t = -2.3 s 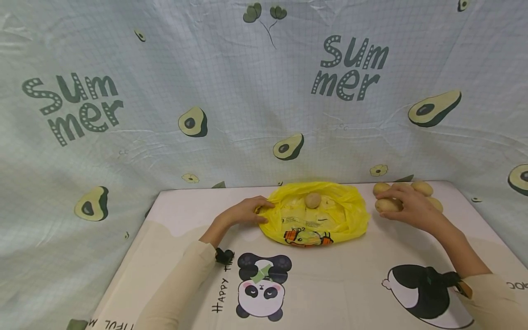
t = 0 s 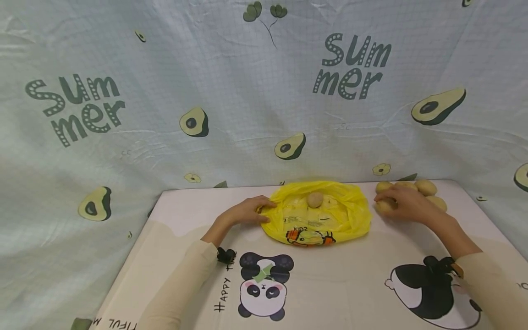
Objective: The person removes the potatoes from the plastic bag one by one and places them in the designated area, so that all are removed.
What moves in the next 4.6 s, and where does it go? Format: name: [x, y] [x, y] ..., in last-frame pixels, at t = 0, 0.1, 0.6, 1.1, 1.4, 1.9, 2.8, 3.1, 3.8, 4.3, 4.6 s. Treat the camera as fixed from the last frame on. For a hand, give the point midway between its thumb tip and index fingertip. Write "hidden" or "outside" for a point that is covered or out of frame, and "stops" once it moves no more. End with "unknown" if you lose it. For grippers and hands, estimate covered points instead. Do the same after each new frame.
right hand: [376, 208] [376, 208] [375, 209] [357, 201] [335, 207] [316, 208] [308, 203] [308, 202] [304, 201] [308, 199] [309, 199]

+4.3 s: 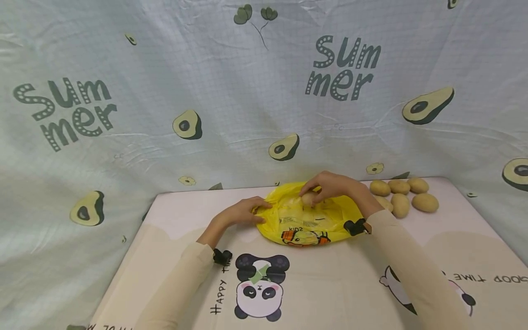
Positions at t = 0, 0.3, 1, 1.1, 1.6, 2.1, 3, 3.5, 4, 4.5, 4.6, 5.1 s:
small yellow-brown potato: [309, 198] [311, 198] [317, 200] [317, 201] [321, 203] [324, 204] [329, 206] [338, 209] [348, 209] [361, 209] [364, 210] [373, 214]
right hand: [302, 201] [303, 200] [310, 202] [310, 203] [313, 206] [316, 207] [322, 209] [331, 211] [341, 212] [354, 212] [357, 213] [366, 217]

